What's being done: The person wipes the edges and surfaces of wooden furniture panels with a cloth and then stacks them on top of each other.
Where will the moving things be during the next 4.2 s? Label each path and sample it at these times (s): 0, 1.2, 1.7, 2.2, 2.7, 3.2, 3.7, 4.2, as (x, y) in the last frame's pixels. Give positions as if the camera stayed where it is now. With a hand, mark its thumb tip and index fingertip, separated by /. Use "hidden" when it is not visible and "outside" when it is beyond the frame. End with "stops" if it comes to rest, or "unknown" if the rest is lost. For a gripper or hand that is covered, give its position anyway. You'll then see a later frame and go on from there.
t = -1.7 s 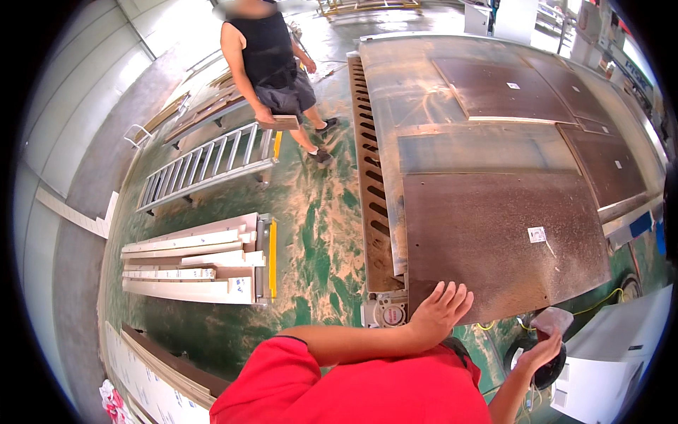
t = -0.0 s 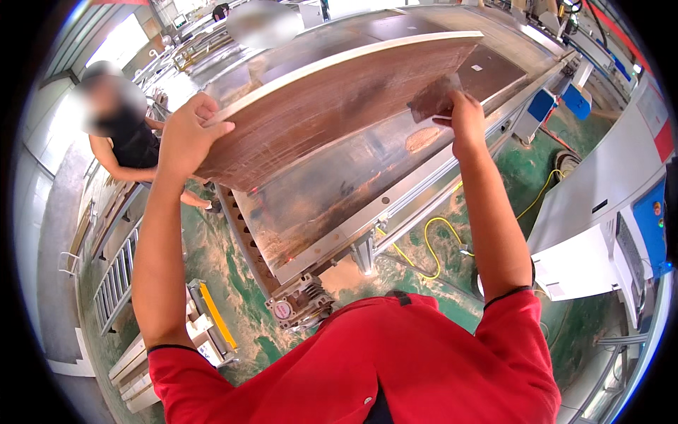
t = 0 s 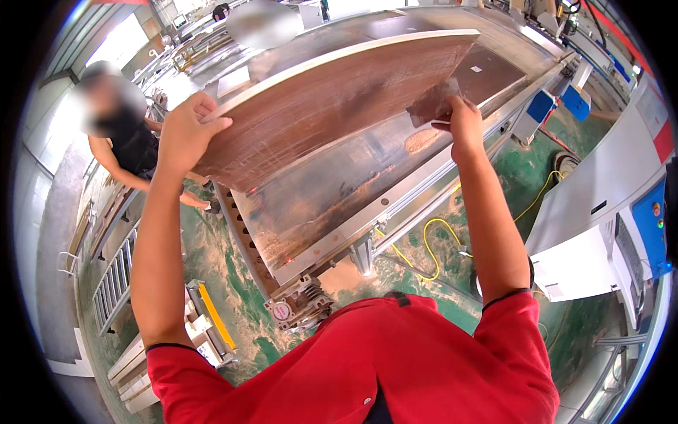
dark brown wooden panel: (334, 106) (297, 97) (284, 98) (258, 105) (278, 93) (264, 106) (279, 97) (320, 82)
gray and blue wiping cloth: (433, 103) (439, 70) (417, 13) (360, 15) (179, 99) (198, 37) (180, 99) (231, 66)
left hand: (225, 121)/(210, 110) (215, 87)/(205, 80) (219, 87)/(206, 76) (190, 109)/(173, 96) (197, 112)/(179, 109) (194, 118)/(178, 118) (181, 118)/(173, 113) (179, 120)/(165, 120)
right hand: (451, 96)/(440, 100) (444, 63)/(443, 61) (403, 18)/(406, 11) (356, 21)/(359, 14) (181, 118)/(184, 112) (201, 40)/(203, 46) (174, 122)/(172, 106) (242, 77)/(243, 65)

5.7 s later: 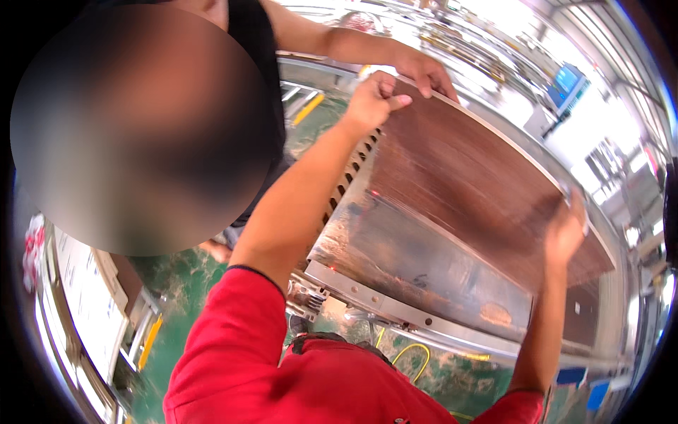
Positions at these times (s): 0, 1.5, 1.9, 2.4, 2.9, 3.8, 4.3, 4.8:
dark brown wooden panel: (477, 189) (485, 190) (467, 179) (457, 187) (456, 185) (469, 182) (461, 177) (459, 189)
gray and blue wiping cloth: (577, 207) (421, 80) (423, 79) (425, 79) (446, 89) (477, 108) (478, 109) (423, 70)
left hand: (408, 100)/(394, 89) (407, 89)/(408, 76) (422, 101)/(407, 83) (419, 96)/(407, 83) (416, 104)/(409, 95) (418, 96)/(406, 87) (409, 76)/(407, 75) (406, 126)/(402, 119)
right hand: (566, 204)/(575, 191) (386, 79)/(394, 65) (466, 48)/(466, 50) (430, 90)/(433, 77) (406, 88)/(412, 88) (484, 120)/(485, 108) (486, 122)/(485, 103) (427, 83)/(426, 67)

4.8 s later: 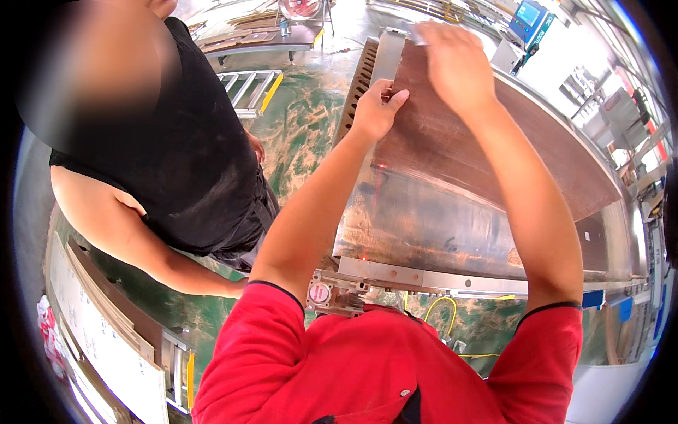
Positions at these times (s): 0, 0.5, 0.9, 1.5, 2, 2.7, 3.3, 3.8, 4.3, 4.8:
dark brown wooden panel: (471, 151) (488, 127) (495, 139) (529, 166) (536, 169) (526, 166) (531, 165) (522, 157) (491, 143) (491, 137)
gray and blue wiping cloth: (422, 34) (466, 59) (504, 87) (546, 118) (634, 251) (615, 194) (581, 216) (645, 180) (626, 201) (617, 204)
left hand: (405, 94)/(395, 87) (410, 95)/(397, 87) (409, 94)/(398, 85) (381, 83)/(378, 83) (364, 81)/(363, 78) (340, 79)/(339, 74) (362, 79)/(358, 74) (379, 83)/(374, 81) (388, 88)/(382, 84) (402, 84)/(391, 88)
right hand: (430, 47)/(424, 30) (458, 3)/outside (528, 108)/(518, 84) (577, 153)/(576, 136) (624, 248)/(623, 249) (616, 208)/(614, 195) (580, 212)/(575, 212) (649, 180)/(646, 173) (632, 198)/(628, 191) (626, 201)/(621, 193)

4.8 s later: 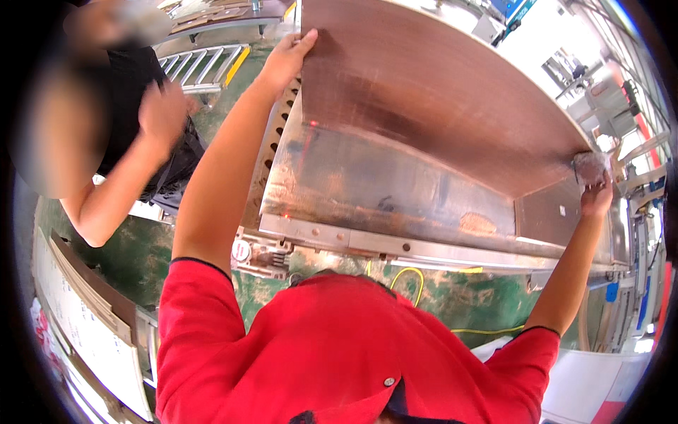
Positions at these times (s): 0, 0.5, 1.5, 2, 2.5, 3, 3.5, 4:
dark brown wooden panel: (434, 93) (450, 94) (455, 108) (442, 130) stops
gray and blue wiping cloth: (591, 169) (580, 180) (456, 181) (383, 184) stops
left hand: (315, 39)/(313, 47) (318, 40)/(309, 46) (302, 56)/(295, 42) (321, 17)/outside (270, 336)/(271, 333) (270, 305)/(273, 305) (247, 320)/(247, 320) (257, 321)/(257, 320)
right hand: (605, 173)/(599, 164) (598, 185)/(590, 176) (566, 202)/(555, 191) (428, 291)/(426, 288) (415, 325)/(412, 327) (374, 350)/(372, 352) (363, 372)/(360, 372) (367, 354)/(365, 354)

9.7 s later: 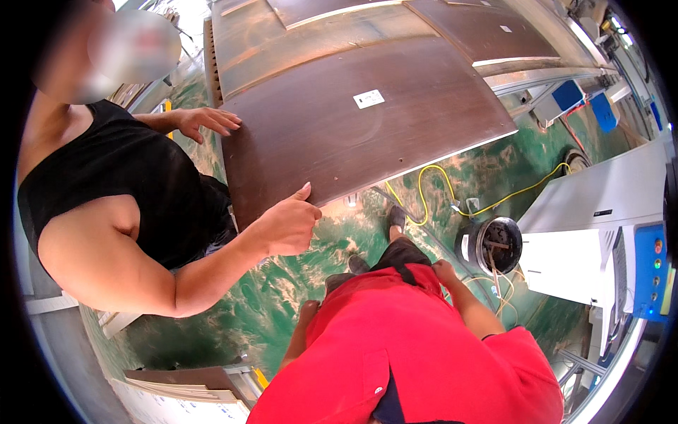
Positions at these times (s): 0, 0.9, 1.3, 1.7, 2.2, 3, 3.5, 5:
dark brown wooden panel: (355, 125) (355, 125) (355, 125) (388, 107) (388, 94) (350, 406) outside outside
left hand: (319, 303)/(319, 303) (294, 293)/(298, 293) (199, 229)/(206, 230) (213, 191)/(217, 202) (184, 244)/(200, 249) outside/(400, 414) (476, 421)/(470, 410) outside
right hand: (432, 266)/(433, 266) (472, 227)/(471, 230) (511, 107)/(507, 111) (482, 98)/(483, 107) (492, 101)/(480, 104) (314, 204)/(307, 191) (255, 414)/(256, 406) outside

